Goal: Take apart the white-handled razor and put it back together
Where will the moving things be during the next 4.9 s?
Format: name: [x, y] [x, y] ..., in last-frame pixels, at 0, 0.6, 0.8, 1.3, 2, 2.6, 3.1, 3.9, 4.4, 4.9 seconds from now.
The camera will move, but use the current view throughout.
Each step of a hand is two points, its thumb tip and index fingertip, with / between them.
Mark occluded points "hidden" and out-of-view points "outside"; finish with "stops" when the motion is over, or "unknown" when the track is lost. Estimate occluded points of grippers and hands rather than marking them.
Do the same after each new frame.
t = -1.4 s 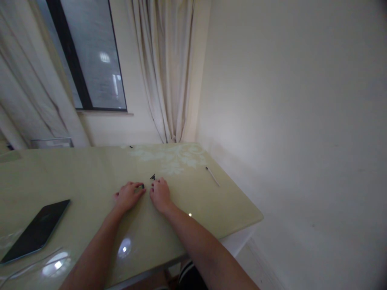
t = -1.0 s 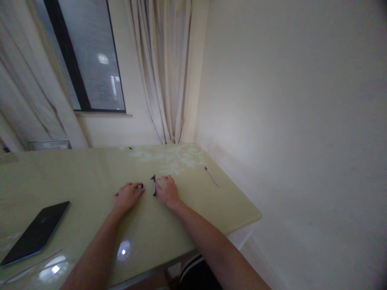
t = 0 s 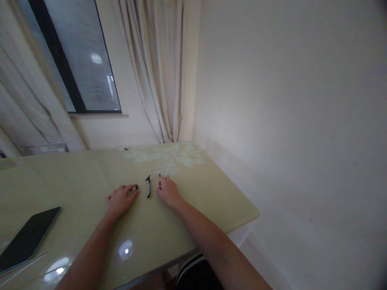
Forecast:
white and black razor handle: [149, 188] [149, 188] [149, 188] [149, 187] [163, 185] [173, 189] [172, 193] [200, 170] [203, 170] [192, 171]
razor blade cartridge: [148, 177] [148, 177] [148, 177] [147, 177] [165, 172] [165, 184] [164, 189] [187, 180] [196, 176] [196, 176]
left hand: [137, 189]/[135, 186] [136, 185]/[134, 189] [148, 187]/[145, 194] [153, 190]/[144, 202] [161, 195]/[155, 202] [162, 192]/[160, 178] [163, 194]/[164, 185] [185, 185]/[186, 177] [192, 179]/[192, 174] unknown
right hand: [159, 188]/[159, 184] [172, 184]/[172, 183] [173, 183]/[174, 184] [171, 186]/[172, 189] [169, 179]/[167, 189] [171, 182]/[167, 191] [167, 188]/[168, 196] [202, 166]/[196, 169] [203, 168]/[197, 169] [192, 169]/[187, 172]

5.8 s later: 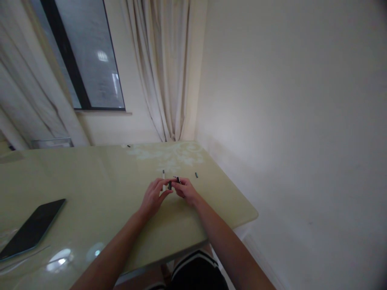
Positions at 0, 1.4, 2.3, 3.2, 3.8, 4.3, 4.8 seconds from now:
white and black razor handle: [178, 180] [179, 188] [177, 181] stops
right hand: [172, 183]/[169, 183] [173, 190]/[172, 180] [173, 183]/[176, 182] stops

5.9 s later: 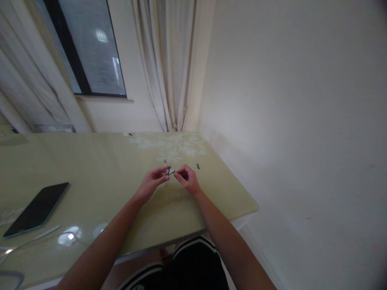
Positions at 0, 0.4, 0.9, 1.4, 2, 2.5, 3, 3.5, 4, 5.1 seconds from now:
white and black razor handle: [180, 174] [180, 174] [180, 175] [179, 176] [179, 173] [178, 173] [178, 174] [208, 159] [206, 165] [206, 166]
razor blade cartridge: [168, 172] [168, 172] [168, 173] [167, 174] [167, 171] [167, 172] [167, 172] [203, 153] [203, 159] [202, 161]
slim white pen-like tool: [166, 165] [166, 165] [166, 165] [166, 165] [166, 165] [166, 165] [166, 165] [166, 165] [169, 173] [227, 154]
left hand: [170, 176]/[170, 167] [170, 177]/[170, 168] [170, 178]/[170, 168] [170, 178]/[170, 170] [169, 176]/[169, 167] [169, 175]/[169, 169] [169, 176]/[168, 168] [169, 181]/[162, 186] [165, 181]/[160, 187] [195, 170]/[194, 167]
right hand: [174, 174]/[178, 176] [174, 175]/[178, 176] [174, 175]/[177, 177] [172, 176]/[176, 178] [172, 174]/[175, 175] [172, 174]/[174, 176] [172, 175]/[174, 175] [203, 158]/[203, 159] [203, 164]/[204, 166] [215, 157]/[206, 165]

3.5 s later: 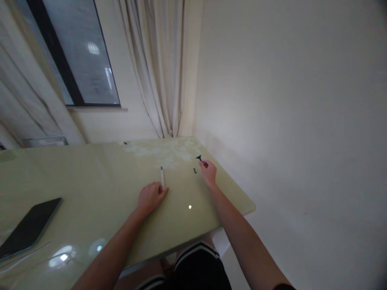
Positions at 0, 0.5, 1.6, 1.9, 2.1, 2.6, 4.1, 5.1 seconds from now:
white and black razor handle: [204, 163] [203, 169] [202, 172] stops
razor blade cartridge: [195, 171] [195, 171] [195, 171] [193, 169] [186, 178] [165, 179] hidden [163, 181]
slim white pen-like tool: [163, 178] [164, 179] [220, 157] [220, 156] [214, 158] [175, 167] [171, 179] [171, 181]
left hand: [167, 188]/[160, 194] [162, 188]/[158, 195] [192, 174]/[191, 172] [194, 174]/[192, 170] [187, 181]/[186, 177] [167, 179]/[163, 174] [171, 185]/[169, 179] [165, 182]/[162, 177]
right hand: [199, 162]/[200, 163] [200, 168]/[201, 170] [210, 161]/[203, 169] [210, 162]/[199, 168] [205, 161]/[197, 162] [172, 170]/[174, 177] [166, 182]/[171, 185] [171, 177]/[172, 185]

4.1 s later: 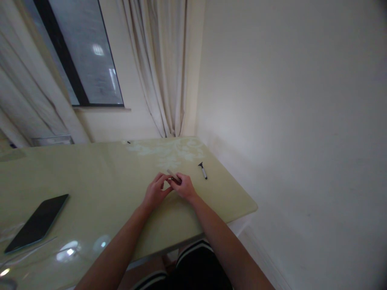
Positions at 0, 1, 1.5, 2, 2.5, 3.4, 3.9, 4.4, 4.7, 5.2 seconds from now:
left hand: [173, 184]/[172, 177] [167, 181]/[164, 175] stops

